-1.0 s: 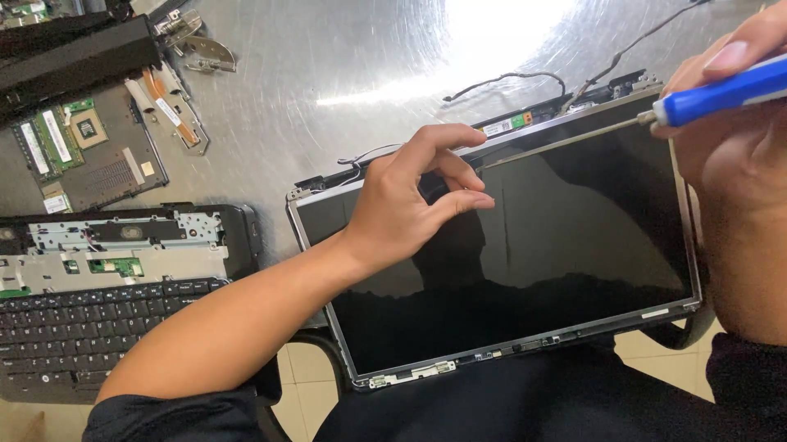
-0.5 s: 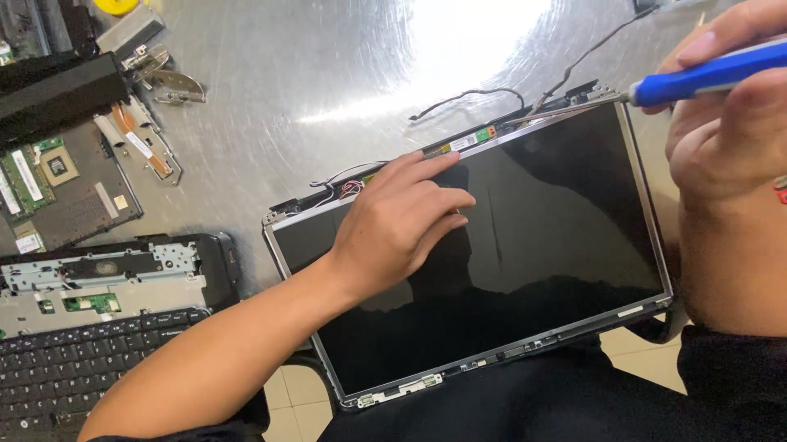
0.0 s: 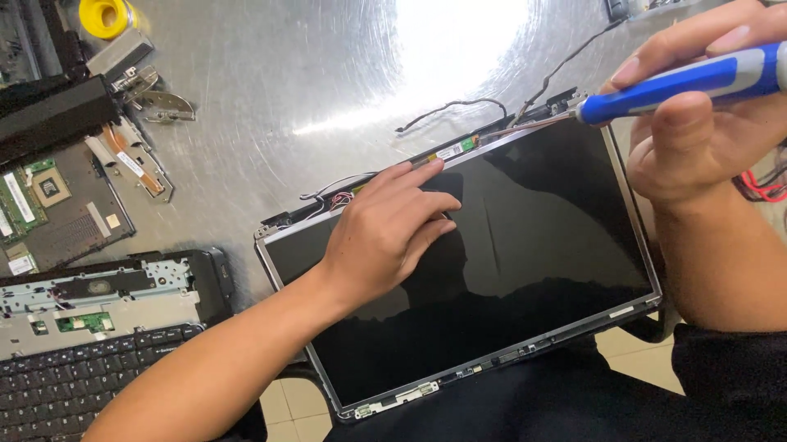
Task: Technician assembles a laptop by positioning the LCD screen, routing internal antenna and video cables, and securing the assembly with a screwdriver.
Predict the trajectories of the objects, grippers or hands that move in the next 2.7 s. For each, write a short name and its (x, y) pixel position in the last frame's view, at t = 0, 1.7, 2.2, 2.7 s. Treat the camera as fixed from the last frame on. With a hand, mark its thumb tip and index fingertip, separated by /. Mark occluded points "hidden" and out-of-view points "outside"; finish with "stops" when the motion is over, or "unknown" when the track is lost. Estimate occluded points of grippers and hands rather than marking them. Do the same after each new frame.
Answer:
blue and white screwdriver: (605, 108) hidden hidden (572, 164)
left hand: (450, 218)/(450, 210) (432, 206)/(427, 180) (436, 213)/(419, 210) (440, 218)/(420, 215)

